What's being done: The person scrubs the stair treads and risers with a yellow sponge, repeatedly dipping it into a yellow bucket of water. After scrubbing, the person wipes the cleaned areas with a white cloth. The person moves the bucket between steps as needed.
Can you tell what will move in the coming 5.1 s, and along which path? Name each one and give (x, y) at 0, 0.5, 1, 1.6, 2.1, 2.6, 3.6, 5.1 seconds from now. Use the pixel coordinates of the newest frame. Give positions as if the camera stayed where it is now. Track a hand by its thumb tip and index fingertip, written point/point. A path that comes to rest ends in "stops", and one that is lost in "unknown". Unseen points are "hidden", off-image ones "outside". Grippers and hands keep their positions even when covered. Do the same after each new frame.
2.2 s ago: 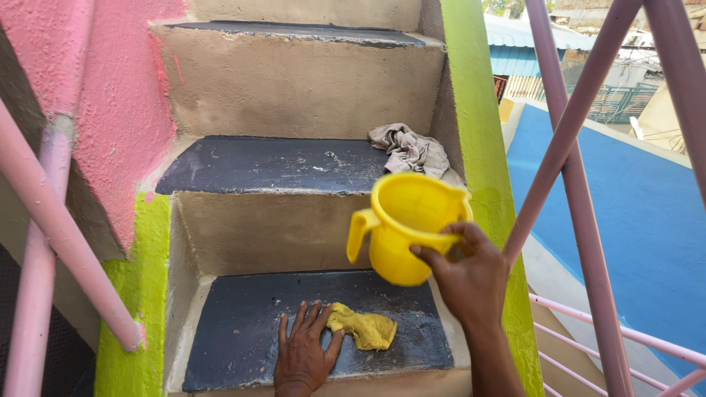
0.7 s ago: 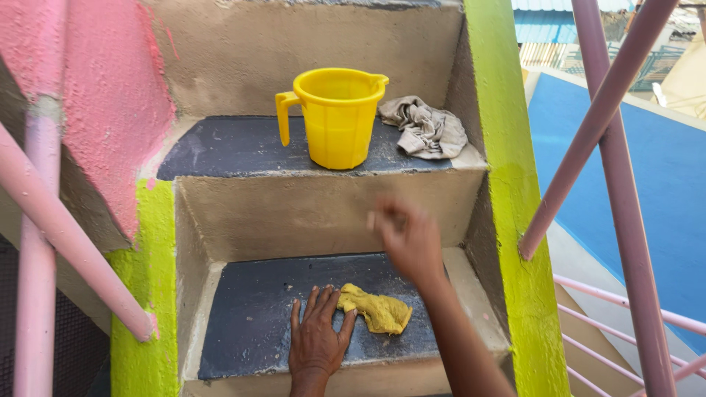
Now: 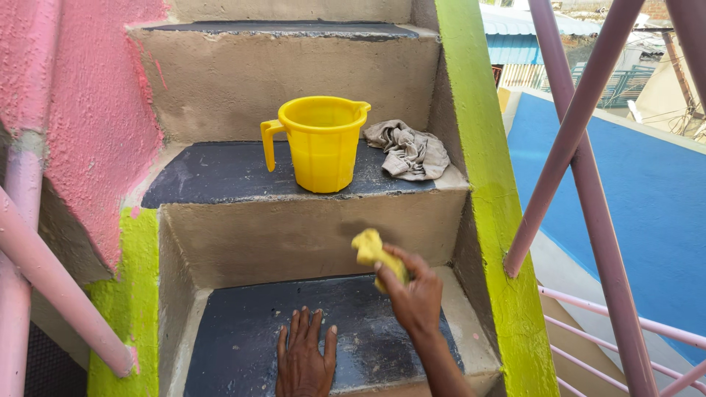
yellow sponge: (377, 255) (361, 168) stops
white cloth: (409, 151) (409, 151) (395, 144) (443, 96) (427, 310) (388, 323) (394, 328) (409, 325)
left hand: (332, 328)/(315, 312) (329, 328)/(311, 312) (328, 329)/(312, 312) (328, 329)/(311, 310) (327, 329)/(311, 311) (316, 327)/(298, 303) (331, 333)/(308, 310) (327, 339)/(317, 316)
right hand: (381, 266)/(388, 249) (363, 162)/(375, 156) (410, 150)/(419, 138) (474, 92)/(470, 89) (404, 293)/(428, 268) (392, 328)/(378, 304) (369, 326)/(367, 299) (382, 324)/(382, 299)

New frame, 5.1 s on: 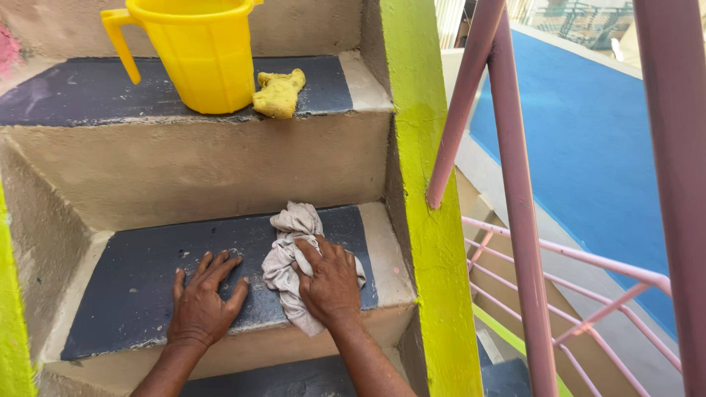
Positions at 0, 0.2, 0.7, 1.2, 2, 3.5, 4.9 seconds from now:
white cloth: (300, 265) (301, 267) (294, 269) (308, 257) (340, 233) (207, 239) (363, 219)
left hand: (245, 283)/(238, 260) (248, 281)/(239, 259) (255, 281)/(238, 248) (308, 235)/(317, 220) (257, 256)/(261, 233) (163, 246)/(155, 225) (334, 228)/(324, 201)
right hand: (297, 266)/(300, 240) (299, 266)/(304, 241) (297, 254)/(304, 233) (339, 236)/(304, 226) (325, 244)/(352, 227) (212, 255)/(219, 232) (351, 227)/(362, 215)

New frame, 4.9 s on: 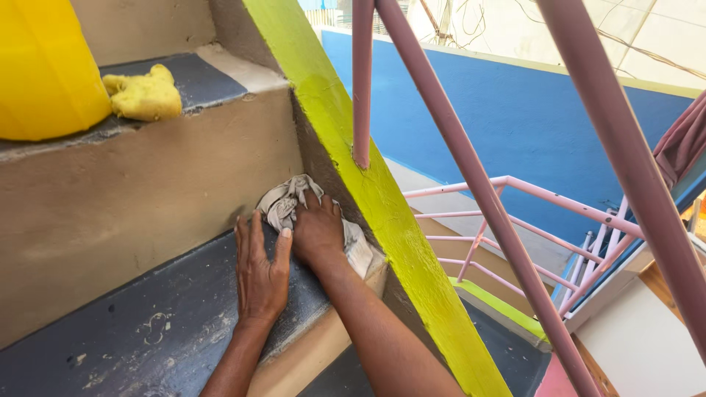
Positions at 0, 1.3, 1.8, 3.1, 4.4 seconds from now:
white cloth: (306, 216) (276, 261) outside outside (86, 391)
left hand: (285, 232)/(255, 213) (292, 248)/(278, 217) (75, 387)/(37, 361) outside (90, 365)/(68, 336)
right hand: (297, 230)/(301, 213) (312, 229)/(312, 194) (244, 287)/(253, 258) (258, 292)/(255, 270) (267, 280)/(264, 254)

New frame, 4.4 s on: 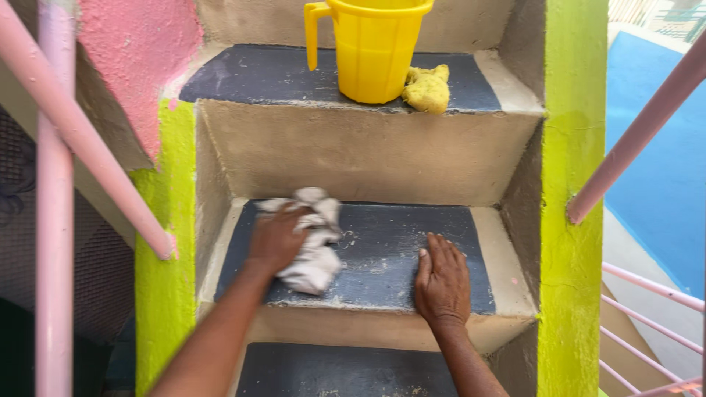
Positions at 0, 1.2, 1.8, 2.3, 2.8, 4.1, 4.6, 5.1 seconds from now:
white cloth: (306, 239) (370, 225) (307, 222) (279, 228) (265, 225) (277, 157) (285, 166) (315, 154)
left hand: (314, 228)/(312, 206) (247, 228)/(226, 198) (253, 229)/(227, 201) (254, 228)/(234, 200) (246, 227)/(229, 202) (254, 226)/(221, 193) (263, 228)/(224, 194) (261, 231)/(220, 196)
right hand: (425, 250)/(432, 232) (351, 213)/(371, 196) (316, 203)/(316, 197) (298, 203)/(289, 197) (260, 227)/(260, 218) (280, 177)/(265, 165) (288, 187)/(278, 165) (312, 177)/(300, 151)

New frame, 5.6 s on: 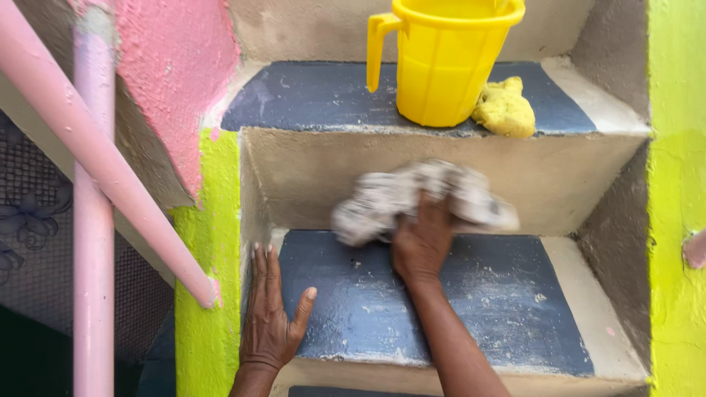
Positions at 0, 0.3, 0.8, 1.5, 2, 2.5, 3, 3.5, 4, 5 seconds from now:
white cloth: (419, 201) (359, 209) (353, 224) (463, 222) (392, 236) (403, 247) (351, 245) (328, 246) (397, 241) (299, 245)
left hand: (310, 289)/(265, 246) (313, 289)/(270, 245) (323, 293)/(286, 248) (333, 296)/(301, 248) (322, 294)/(294, 248) (326, 297)/(295, 251) (327, 301)/(295, 253) (327, 296)/(298, 248) (317, 289)/(285, 244) (304, 291)/(263, 249)
right hand: (378, 215)/(386, 182) (379, 228)/(392, 191) (366, 238)/(381, 209) (468, 233)/(471, 210) (417, 245)/(409, 235) (431, 252)/(418, 236) (386, 249)/(378, 239) (346, 240)/(343, 232) (396, 249)/(398, 247) (284, 283)/(284, 277)

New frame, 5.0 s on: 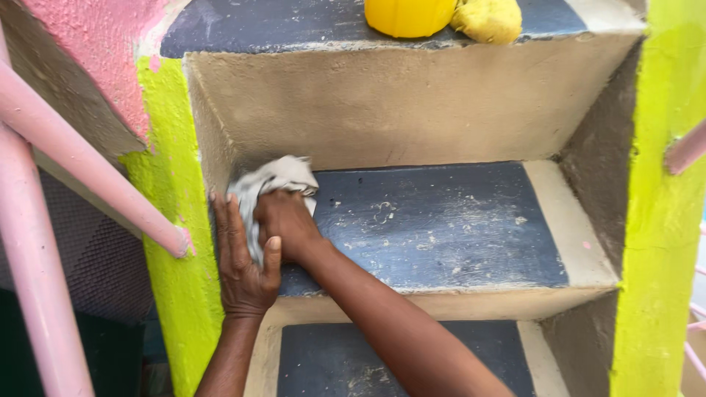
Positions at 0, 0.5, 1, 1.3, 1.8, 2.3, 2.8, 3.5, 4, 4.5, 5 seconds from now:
white cloth: (271, 193) (264, 207) (274, 231) (260, 193) (319, 214) (488, 192) (262, 204) (244, 217) (412, 224) (566, 214) (547, 235)
left hand: (276, 238)/(226, 196) (281, 241)/(233, 198) (284, 241)/(239, 198) (281, 237)/(234, 196) (276, 237)/(230, 196) (275, 237)/(236, 197) (273, 244)/(234, 201) (272, 257)/(234, 211) (311, 237)/(293, 206) (465, 245)/(446, 211) (448, 264)/(441, 238)
right hand: (259, 234)/(259, 228) (265, 247)/(266, 245) (289, 259)/(282, 257) (262, 218)/(257, 209) (321, 214)/(320, 217) (481, 199)/(479, 198) (272, 241)/(265, 233) (241, 240)/(237, 227) (393, 241)/(407, 220) (549, 229)/(554, 214) (531, 246)/(535, 235)

